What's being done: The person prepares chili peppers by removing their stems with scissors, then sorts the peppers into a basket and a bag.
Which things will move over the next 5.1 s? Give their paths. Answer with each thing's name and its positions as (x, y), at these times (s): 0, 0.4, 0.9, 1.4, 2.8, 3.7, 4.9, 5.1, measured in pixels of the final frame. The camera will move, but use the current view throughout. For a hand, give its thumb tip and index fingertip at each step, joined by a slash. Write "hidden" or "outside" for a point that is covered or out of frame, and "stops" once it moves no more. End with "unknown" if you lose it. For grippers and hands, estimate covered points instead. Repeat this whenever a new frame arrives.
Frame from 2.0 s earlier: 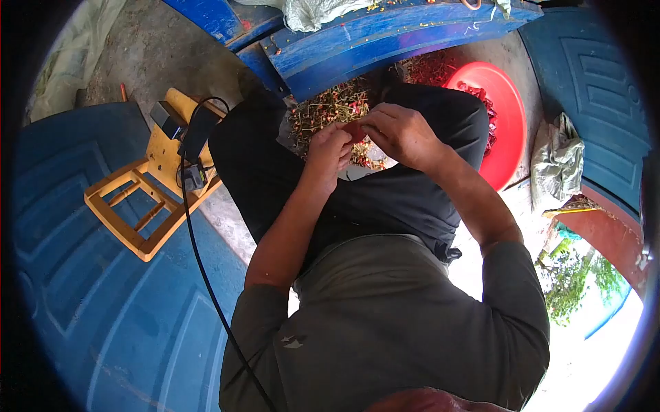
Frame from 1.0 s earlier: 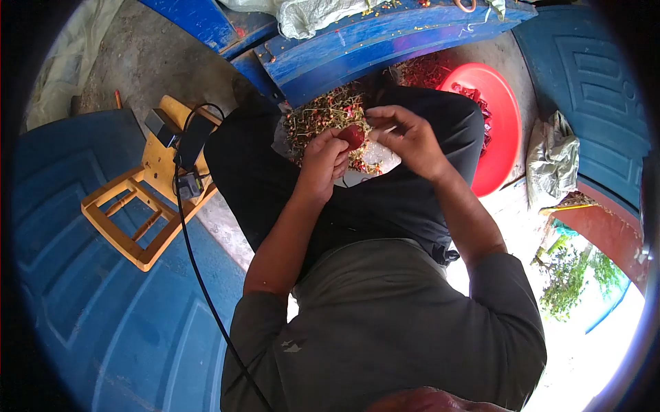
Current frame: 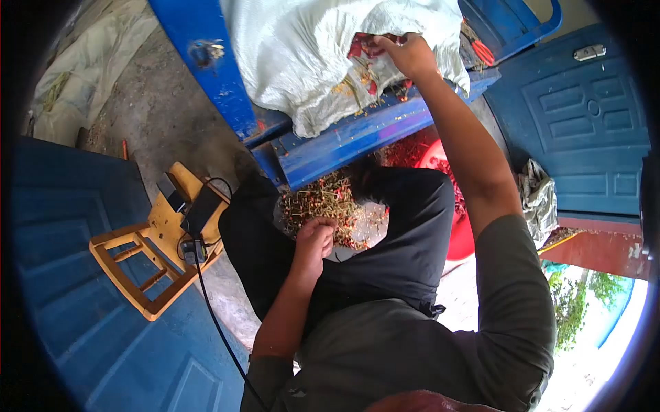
broad red dried chili: (369, 44) (379, 49) (394, 130) (335, 255) (338, 222) (346, 214) hidden hidden
right hand: (381, 41)/(401, 42) (389, 53)/(391, 50) (403, 131)/(389, 122) (346, 261)/(338, 249) (346, 212)/(345, 223) (361, 218)/(359, 201) (360, 53)/(358, 50) (379, 59)/(379, 50)

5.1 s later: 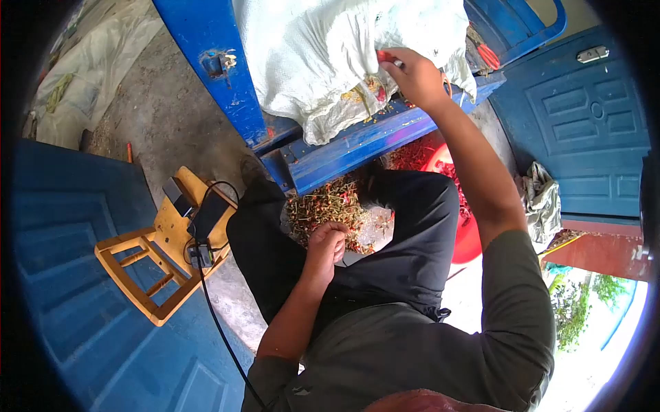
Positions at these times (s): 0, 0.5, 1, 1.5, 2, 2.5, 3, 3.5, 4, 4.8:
white woven sack: (332, 41) (332, 41) (287, 25) (311, 36) outside stops
long red dried chili: hidden hidden hidden hidden (390, 85) (360, 237) (348, 248) (353, 230) (353, 234) (362, 225)
left hand: (342, 234)/(346, 232) (354, 239)/(358, 237) (342, 235)/(346, 232) (344, 236)/(348, 235) (348, 238)/(352, 235) (348, 232)/(353, 232) (337, 228)/(345, 229) (346, 227)/(353, 228) (350, 225)/(357, 221) (357, 230)/(361, 231)
right hand: (388, 66)/(388, 56) (464, 147)/(467, 137) outside (359, 42)/(362, 39) (395, 75)/(392, 62) (372, 234)/(365, 225) (345, 257)/(341, 247) (351, 230)/(354, 223) (357, 229)/(354, 222) (374, 206)/(374, 212)

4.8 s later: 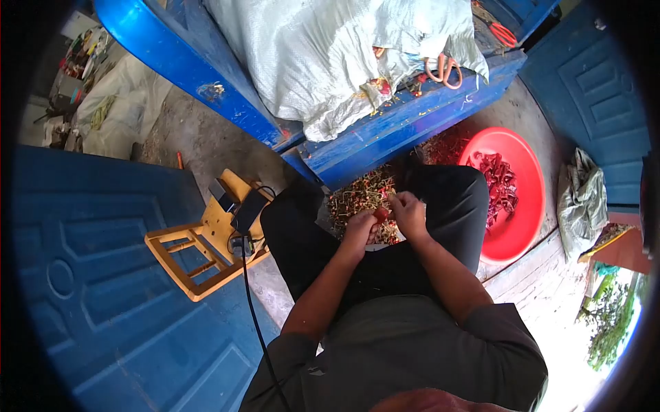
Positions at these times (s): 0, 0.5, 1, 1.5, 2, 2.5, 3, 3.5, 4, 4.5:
white woven sack: (335, 41) (335, 41) (335, 41) (335, 41) (294, 57) (320, 51) (320, 39) stops
long red dried chili: (381, 214) (374, 217) (392, 206) hidden hidden hidden hidden hidden hidden hidden
short dark red dried chili: hidden hidden hidden hidden hidden hidden hidden hidden (397, 79) (373, 233)
left hand: (375, 218)/(379, 220) (368, 220)/(372, 218) (373, 219)/(378, 217) (373, 224)/(377, 222) (361, 224)/(364, 222) (357, 225)/(361, 223) (363, 227)/(366, 224) unknown
right hand: (392, 196)/(394, 202) (391, 213)/(391, 202) (406, 197)/(405, 191) (435, 109)/(444, 93) (326, 27)/(325, 22) (362, 58)/(367, 57) (379, 67)/(381, 55) (392, 62)/(390, 62) (394, 63)/(387, 67) (380, 235)/(374, 229)

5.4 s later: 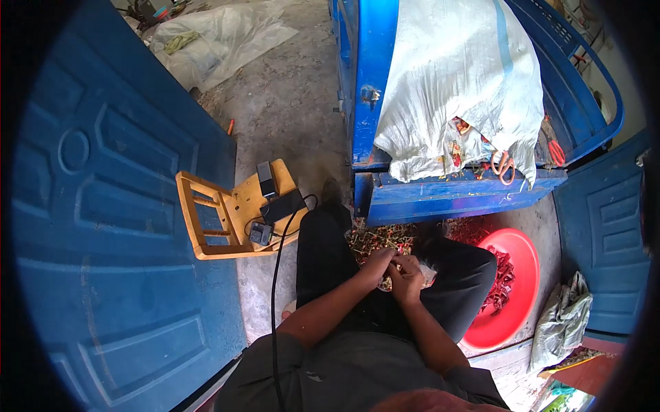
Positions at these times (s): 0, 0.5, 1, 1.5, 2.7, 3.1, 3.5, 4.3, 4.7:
white woven sack: (459, 77) (459, 77) (459, 77) (459, 77) (459, 77) (459, 77) (459, 77) (424, 113) (434, 101)
short dark red dried chili: (393, 264) (400, 251) (403, 260) (407, 258) (403, 249) (403, 254) hidden hidden hidden
bright red dried chili: hidden hidden hidden hidden hidden hidden hidden (436, 113) (440, 139)
left hand: (393, 251)/(399, 257) (399, 251)/(402, 258) (398, 264)/(401, 267) (401, 261)/(406, 263) (399, 253)/(403, 252) (399, 259)/(403, 258) (405, 266)/(409, 265) (389, 260)/(393, 260) (389, 262)/(393, 262)
right hand: (388, 268)/(391, 261) (403, 253)/(400, 252) (411, 257)/(403, 260) (416, 255)/(419, 256) (420, 262)/(422, 256) (414, 255)/(416, 251) (505, 253)/(513, 243) (435, 127)/(438, 124) (444, 148)/(446, 142)

